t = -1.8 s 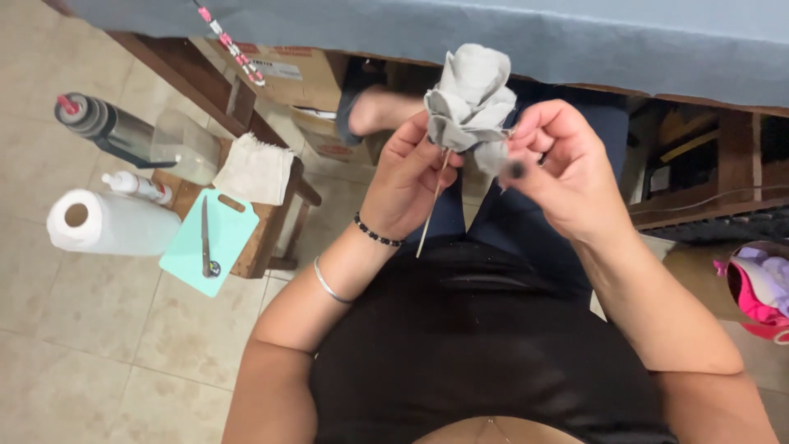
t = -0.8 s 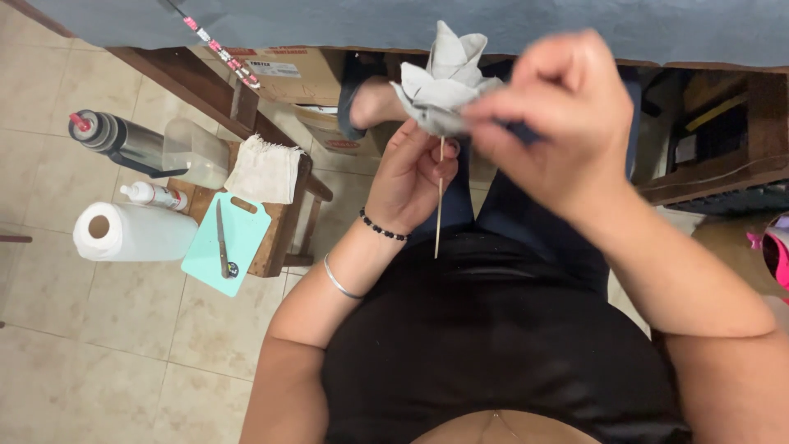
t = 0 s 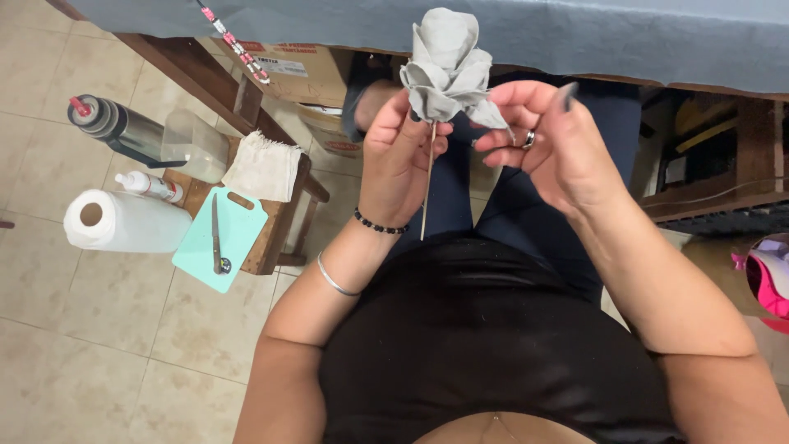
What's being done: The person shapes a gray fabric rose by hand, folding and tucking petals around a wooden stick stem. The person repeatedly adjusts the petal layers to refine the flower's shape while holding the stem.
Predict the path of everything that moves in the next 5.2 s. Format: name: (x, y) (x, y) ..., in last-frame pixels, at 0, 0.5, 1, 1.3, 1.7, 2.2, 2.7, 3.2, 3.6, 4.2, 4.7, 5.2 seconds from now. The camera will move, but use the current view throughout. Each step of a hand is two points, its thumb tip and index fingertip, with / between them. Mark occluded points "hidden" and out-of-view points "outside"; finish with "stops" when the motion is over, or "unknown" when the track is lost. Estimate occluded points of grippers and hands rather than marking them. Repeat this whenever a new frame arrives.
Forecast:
gray fabric rose on a wooden stick: (448, 74) (448, 79) (452, 87) (459, 92) (453, 89) (464, 91) (463, 103) (480, 97) (485, 108) (504, 186) (494, 175) (492, 192)
left hand: (422, 116)/(421, 91) (437, 134)/(418, 87) (442, 139)/(417, 95) (449, 141)/(422, 114) (443, 140)/(418, 125) (462, 152)/(430, 124) (437, 150)/(427, 135) (458, 160)/(447, 137) (457, 156)/(441, 126) (462, 203)/(466, 198) (455, 198)/(465, 192) (463, 216)/(477, 211)
right hand: (558, 90)/(493, 101) (488, 108)/(498, 104) (479, 125)/(500, 101) (470, 128)/(505, 107) (476, 128)/(499, 97) (472, 132)/(506, 100) (488, 150)/(537, 76) (484, 131)/(513, 131) (478, 151)/(503, 123) (481, 226)/(510, 137) (490, 201)/(510, 154) (477, 224)/(486, 165)

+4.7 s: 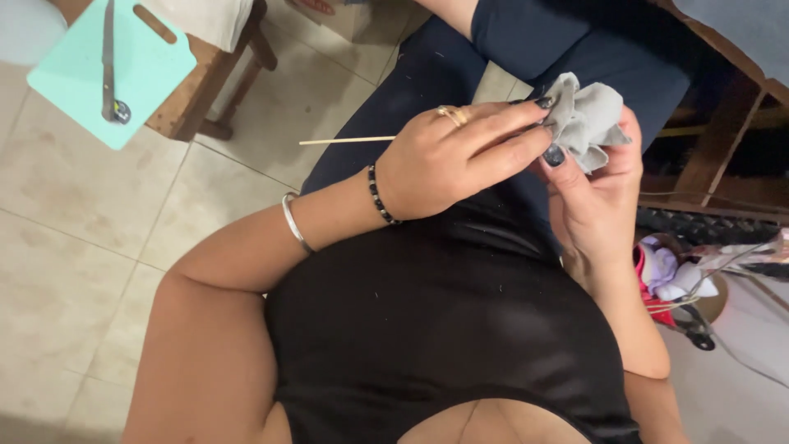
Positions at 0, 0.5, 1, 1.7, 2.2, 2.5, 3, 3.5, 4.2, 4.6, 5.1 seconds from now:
gray fabric rose on a wooden stick: (579, 123) (569, 145) (557, 147) (539, 102) (524, 135) (499, 145) (487, 224) (486, 257) (501, 255) (496, 256) (506, 255)
left hand: (530, 139)/(543, 134) (515, 162)/(534, 161) (509, 162)/(518, 162) (480, 125)/(476, 104) (494, 152)/(479, 130) (484, 154)/(475, 123) (468, 216)/(463, 194) (460, 236)/(457, 225) (470, 234)/(474, 228) (469, 234)/(474, 228) (470, 241)/(478, 230)
right hand: (550, 154)/(592, 102) (536, 179)/(579, 108) (534, 173)/(563, 137) (591, 205)/(604, 115) (520, 161)/(547, 140) (551, 167)/(558, 115) (493, 248)/(512, 171) (529, 259)/(516, 216) (526, 210)/(525, 181) (550, 238)/(529, 207) (541, 197)/(528, 205)

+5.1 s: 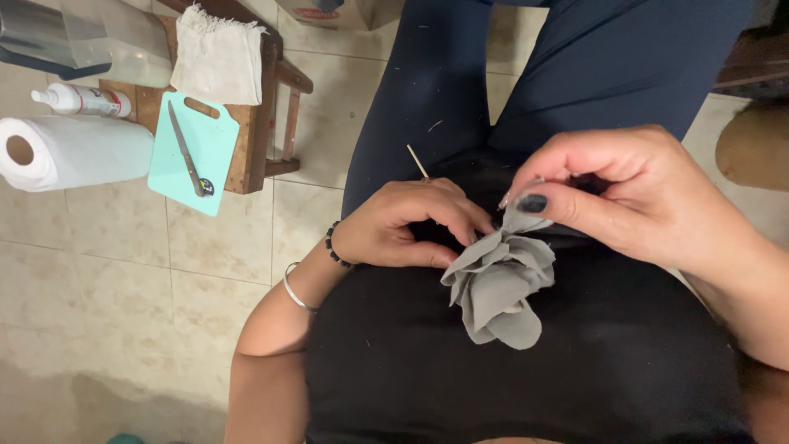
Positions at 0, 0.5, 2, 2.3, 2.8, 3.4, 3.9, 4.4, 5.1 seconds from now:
gray fabric rose on a wooden stick: (499, 274) (497, 280) (499, 291) (489, 293) (410, 201) (445, 207) (430, 209) (445, 217) (463, 184)
left hand: (456, 265)/(468, 247) (460, 256)/(467, 249) (460, 265)/(468, 258) (449, 266)/(459, 248) (406, 154)/(378, 155) (430, 182)/(436, 147) (417, 198)/(433, 166) (432, 208)/(432, 185) (444, 174)/(427, 163)
right hand: (523, 198)/(515, 206) (550, 221)/(524, 228) (532, 212)/(534, 214) (549, 216)/(525, 214) (500, 152)/(482, 161) (505, 175)/(473, 163) (496, 174)/(478, 166) (498, 189)/(480, 169) (470, 223)/(479, 138)

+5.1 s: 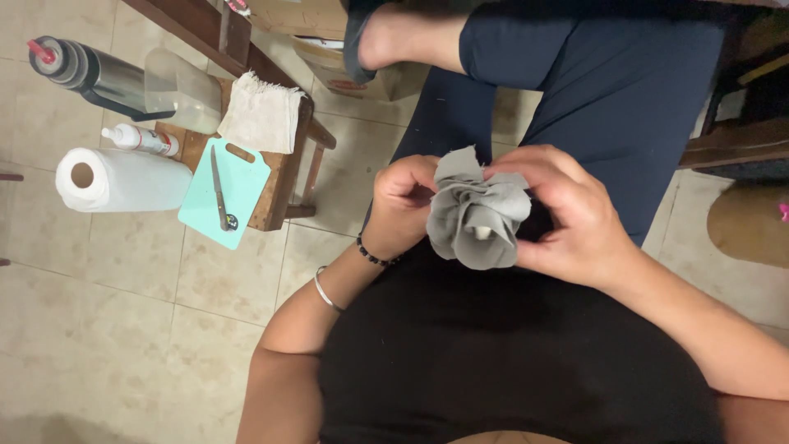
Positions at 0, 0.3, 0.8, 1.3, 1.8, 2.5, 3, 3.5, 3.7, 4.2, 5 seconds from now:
gray fabric rose on a wooden stick: (476, 212) (490, 215) (517, 220) (512, 229) (506, 241) (527, 239) (521, 223) (526, 223) (529, 203) (522, 181) (510, 256)
left hand: (460, 204)/(446, 195) (465, 206)/(456, 185) (470, 233)/(469, 173) (472, 231)/(476, 209) (462, 241)/(455, 238) (487, 235)/(489, 225) (472, 233)/(473, 224) (485, 227)/(486, 219) (479, 217)/(469, 208) (475, 200)/(468, 195) (469, 248)/(467, 239)
right hand: (481, 243)/(490, 174) (486, 225)/(497, 180) (505, 238)/(517, 181) (512, 224)/(519, 189) (521, 251)/(538, 210) (517, 258)/(549, 158) (528, 234)/(592, 137) (515, 238)/(576, 152) (514, 275)/(561, 140) (521, 200)/(544, 187) (592, 251)/(553, 207)

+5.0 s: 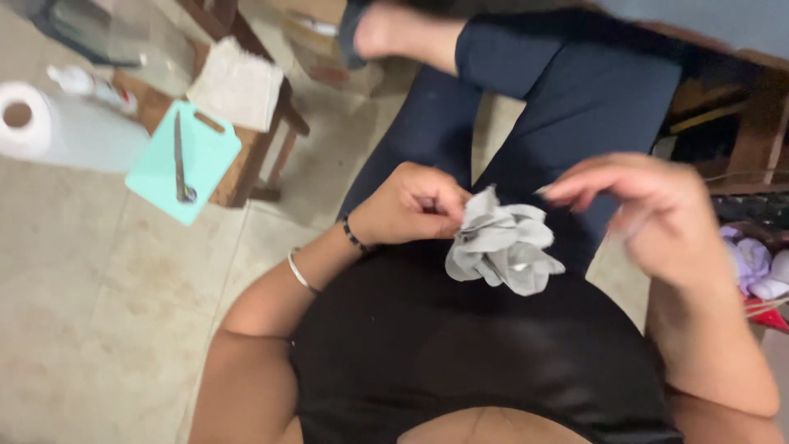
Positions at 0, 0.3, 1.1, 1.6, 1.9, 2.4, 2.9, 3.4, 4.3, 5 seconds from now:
gray fabric rose on a wooden stick: (501, 242) (504, 273) (502, 272) (533, 239) (534, 242) (529, 223) (526, 211) (495, 225) (475, 181) (527, 95)
left hand: (462, 231)/(461, 223) (473, 256)/(479, 230) (471, 258)/(460, 243) (492, 235)/(496, 226) (488, 233)/(491, 220) (483, 247)/(494, 210) (491, 212)/(493, 209) (461, 215)/(455, 215) (456, 180)/(461, 177) (490, 127)/(488, 127)
right hand: (586, 234)/(549, 195) (508, 244)/(500, 234) (498, 263)/(467, 242) (514, 237)/(506, 197) (506, 244)/(520, 213) (510, 234)/(525, 204) (509, 223)/(523, 191) (552, 228)/(549, 184) (526, 204)/(520, 208) (539, 151)/(554, 151)

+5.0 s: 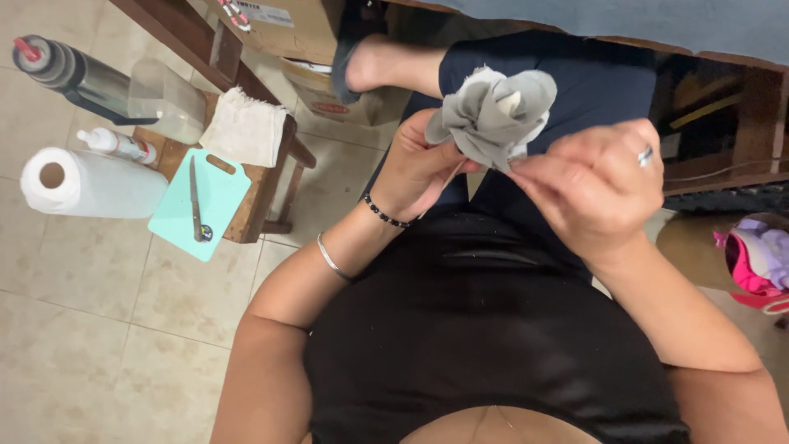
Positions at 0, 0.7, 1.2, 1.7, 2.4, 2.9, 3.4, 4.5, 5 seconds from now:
gray fabric rose on a wooden stick: (493, 116) (505, 111) (503, 128) (484, 139) (481, 122) (494, 159) (483, 242) stops
left hand: (465, 147)/(464, 147) (470, 146)/(468, 121) (468, 151)/(471, 129) (454, 162)/(461, 131) (467, 137)/(476, 114) (455, 154)/(462, 145) (455, 209)/(478, 210) (452, 212)/(469, 211) (454, 218)/(466, 221)
right hand: (508, 166)/(523, 164) (481, 191)/(528, 154) (530, 168)/(550, 161) (531, 182)/(558, 164) (491, 168)/(510, 163) (519, 219)/(542, 207) (498, 224)/(504, 210) (472, 214)/(494, 204) (508, 190)/(489, 189)

